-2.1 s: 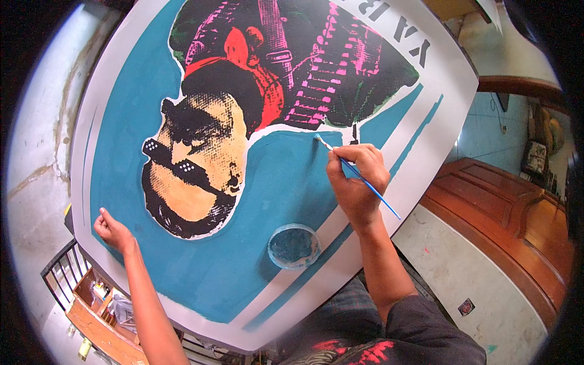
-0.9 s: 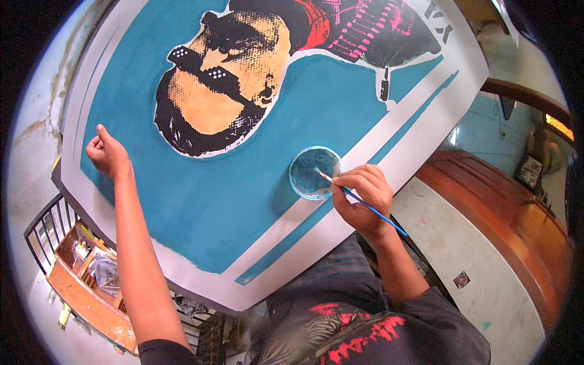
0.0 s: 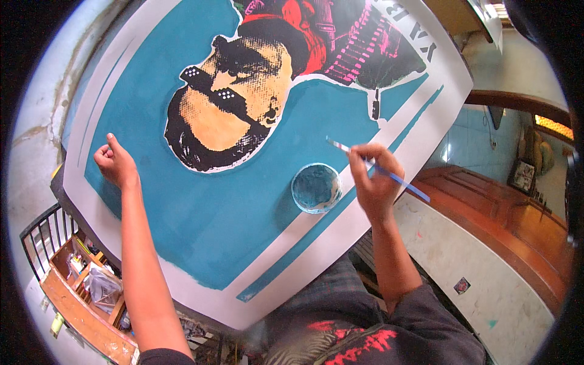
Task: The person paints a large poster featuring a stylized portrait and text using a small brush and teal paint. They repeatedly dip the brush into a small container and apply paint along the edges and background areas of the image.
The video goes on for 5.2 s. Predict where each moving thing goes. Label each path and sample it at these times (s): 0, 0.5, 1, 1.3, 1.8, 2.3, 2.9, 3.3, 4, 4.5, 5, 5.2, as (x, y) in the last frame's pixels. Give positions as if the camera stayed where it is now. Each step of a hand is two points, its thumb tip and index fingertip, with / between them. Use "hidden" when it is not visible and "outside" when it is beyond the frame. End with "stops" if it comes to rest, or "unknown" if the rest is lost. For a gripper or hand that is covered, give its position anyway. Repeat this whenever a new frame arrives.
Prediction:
small blue paintbrush: (379, 169) (348, 105) (344, 107) (343, 106) (343, 108) (350, 105) (344, 108) (350, 106) (341, 112) (345, 109) (350, 109) (352, 109)
right hand: (351, 151)/(354, 152) (321, 93)/(321, 90) (316, 96)/(315, 94) (317, 95)/(317, 92) (316, 97)/(317, 94) (323, 93)/(326, 91) (318, 97)/(319, 94) (325, 93)/(327, 92) (315, 100)/(315, 98) (320, 95)/(320, 93) (328, 93)/(329, 91) (331, 93)/(332, 92)

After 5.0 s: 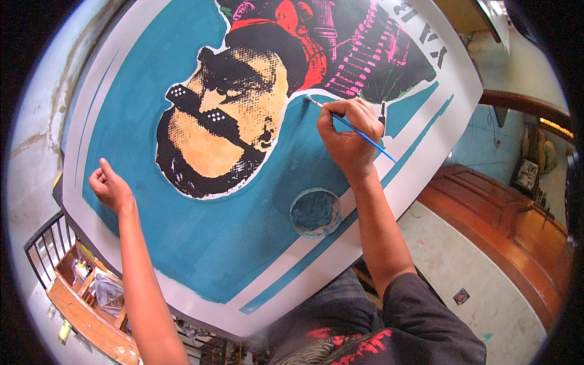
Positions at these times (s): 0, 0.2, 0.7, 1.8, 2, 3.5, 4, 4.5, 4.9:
small blue paintbrush: (352, 127) (354, 127) (360, 129) (343, 133) (363, 135) (366, 138) (361, 138) (365, 139) (373, 142)
right hand: (328, 109)/(329, 107) (331, 109)/(332, 109) (337, 110)/(337, 107) (316, 120)/(315, 117) (338, 115)/(339, 112) (341, 119)/(346, 117) (333, 117)/(338, 114) (340, 121)/(345, 119) (350, 123)/(355, 122)

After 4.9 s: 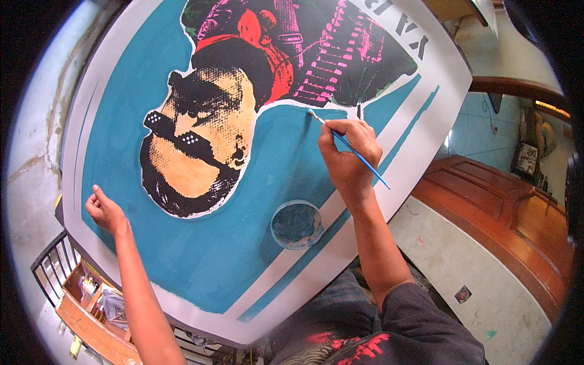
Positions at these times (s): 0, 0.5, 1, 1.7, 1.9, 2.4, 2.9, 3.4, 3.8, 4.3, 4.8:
small blue paintbrush: (350, 148) (365, 149) (379, 155) (338, 241) (334, 241) (351, 233) (399, 150) (388, 146) (389, 150) stops
right hand: (325, 130)/(330, 128) (342, 129)/(345, 126) (357, 134)/(361, 133) (313, 226)/(313, 226) (309, 224)/(309, 224) (321, 218)/(325, 217) (373, 133)/(373, 130) (360, 128)/(364, 126) (360, 133)/(363, 131) (361, 135)/(364, 135) (365, 136)/(364, 136)

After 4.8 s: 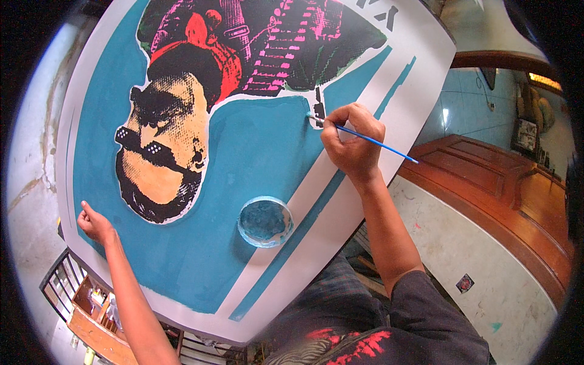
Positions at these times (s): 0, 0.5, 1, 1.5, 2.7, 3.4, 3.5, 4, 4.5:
small blue paintbrush: (363, 137) (361, 136) (362, 137) (365, 140) (357, 132) (355, 135) (353, 135) (351, 138) (343, 135)
right hand: (331, 120)/(330, 121) (328, 118)/(329, 118) (329, 122)/(331, 122) (332, 128)/(333, 127) (318, 115)/(321, 112) (325, 117)/(328, 115) (325, 115)/(326, 114) (320, 119)/(323, 117) (313, 118)/(314, 114)

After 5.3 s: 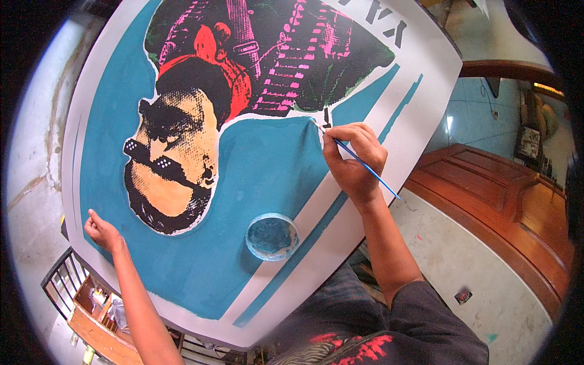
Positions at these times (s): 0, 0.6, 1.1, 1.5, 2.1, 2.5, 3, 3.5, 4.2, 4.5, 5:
small blue paintbrush: (357, 158) (361, 159) (360, 155) (369, 165) (375, 171) (371, 172) (372, 174) (381, 175) (381, 174) (379, 177) (380, 180)
right hand: (325, 138)/(328, 135) (334, 143)/(335, 141) (334, 137)/(335, 137) (337, 150)/(339, 149) (346, 156)/(350, 155) (341, 158)/(344, 156) (343, 161)/(346, 160) (352, 160)/(356, 159) (353, 158)/(357, 159) (353, 160)/(355, 162) (352, 163)/(355, 164)

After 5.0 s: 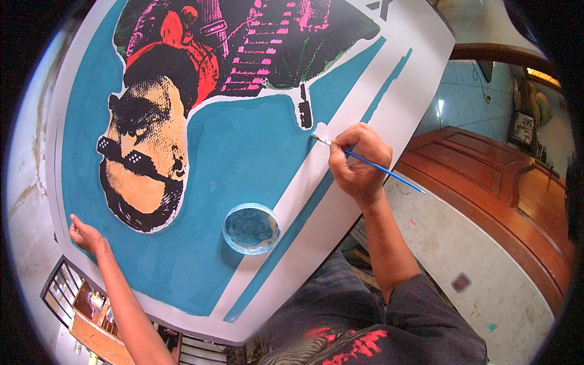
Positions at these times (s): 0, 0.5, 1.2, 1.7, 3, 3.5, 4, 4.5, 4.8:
small blue paintbrush: (369, 162) (369, 163) (372, 160) (375, 151) (378, 157) (374, 155) (375, 155) (376, 158) (387, 151)
right hand: (336, 145)/(339, 146) (339, 147)/(341, 146) (343, 137)/(346, 139) (338, 136)/(345, 141) (342, 135)/(347, 142) (339, 134)/(344, 140) (339, 138)/(344, 144) (343, 135)/(348, 140) (364, 129)/(365, 132)

